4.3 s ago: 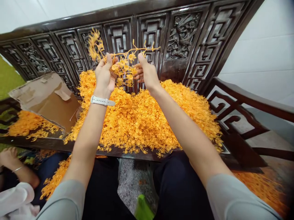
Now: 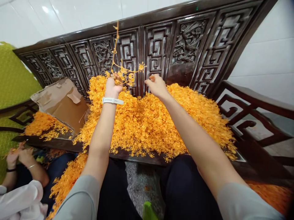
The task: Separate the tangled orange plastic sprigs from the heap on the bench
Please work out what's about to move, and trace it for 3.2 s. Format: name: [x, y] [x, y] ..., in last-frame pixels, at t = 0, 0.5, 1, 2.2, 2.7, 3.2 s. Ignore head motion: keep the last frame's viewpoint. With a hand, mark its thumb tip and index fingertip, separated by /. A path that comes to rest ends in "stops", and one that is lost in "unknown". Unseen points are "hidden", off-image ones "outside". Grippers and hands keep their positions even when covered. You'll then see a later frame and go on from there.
orange plastic branched sprig: hidden [137, 69] [125, 65] [154, 72] [155, 83] [130, 66]
right hand: [145, 81]/[149, 80] [156, 60]/[139, 73] [143, 62]/[142, 66] unknown

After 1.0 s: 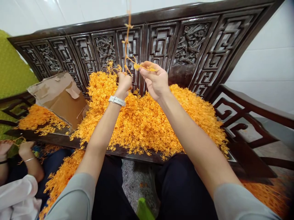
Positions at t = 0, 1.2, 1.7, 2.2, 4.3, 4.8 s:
orange plastic branched sprig: [129, 61] [157, 70] [156, 82] [134, 63] [140, 69] [129, 61]

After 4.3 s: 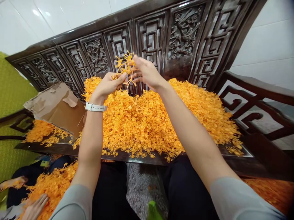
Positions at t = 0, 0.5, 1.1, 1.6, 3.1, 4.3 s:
orange plastic branched sprig: [127, 71] [114, 64] [141, 66] [134, 73] [131, 79] [110, 84]
left hand: [129, 73]/[123, 85] [114, 52]/[121, 76] [144, 78]/[136, 88] [141, 61]/[138, 74] [141, 86]/[136, 92] [109, 57]/[119, 52]
right hand: [134, 49]/[133, 65] [138, 71]/[140, 70] unknown

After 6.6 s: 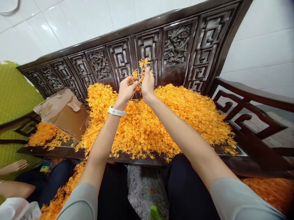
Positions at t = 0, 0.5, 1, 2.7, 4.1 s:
orange plastic branched sprig: [139, 76] [138, 76] [132, 79] [128, 77] [138, 72]
left hand: [138, 82]/[137, 80] [138, 72]/[138, 79] [135, 73]/[136, 78] [126, 77]/[124, 69] [138, 82]/[135, 88]

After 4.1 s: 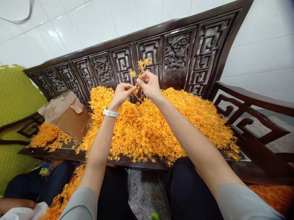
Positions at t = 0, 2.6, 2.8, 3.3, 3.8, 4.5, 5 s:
orange plastic branched sprig: [140, 76] [128, 93] [129, 94] [132, 96] [138, 109] [146, 118] hidden
left hand: [139, 86]/[136, 91] [124, 73]/[124, 85] [123, 73]/[123, 83] [128, 72]/[127, 87] [130, 70]/[128, 86] [118, 67]/[124, 83] [141, 82]/[141, 93]
right hand: [136, 80]/[140, 81] [127, 78]/[127, 85] [128, 77]/[129, 85] [125, 74]/[131, 88] [129, 69]/[134, 86] [131, 65]/[137, 84] unknown

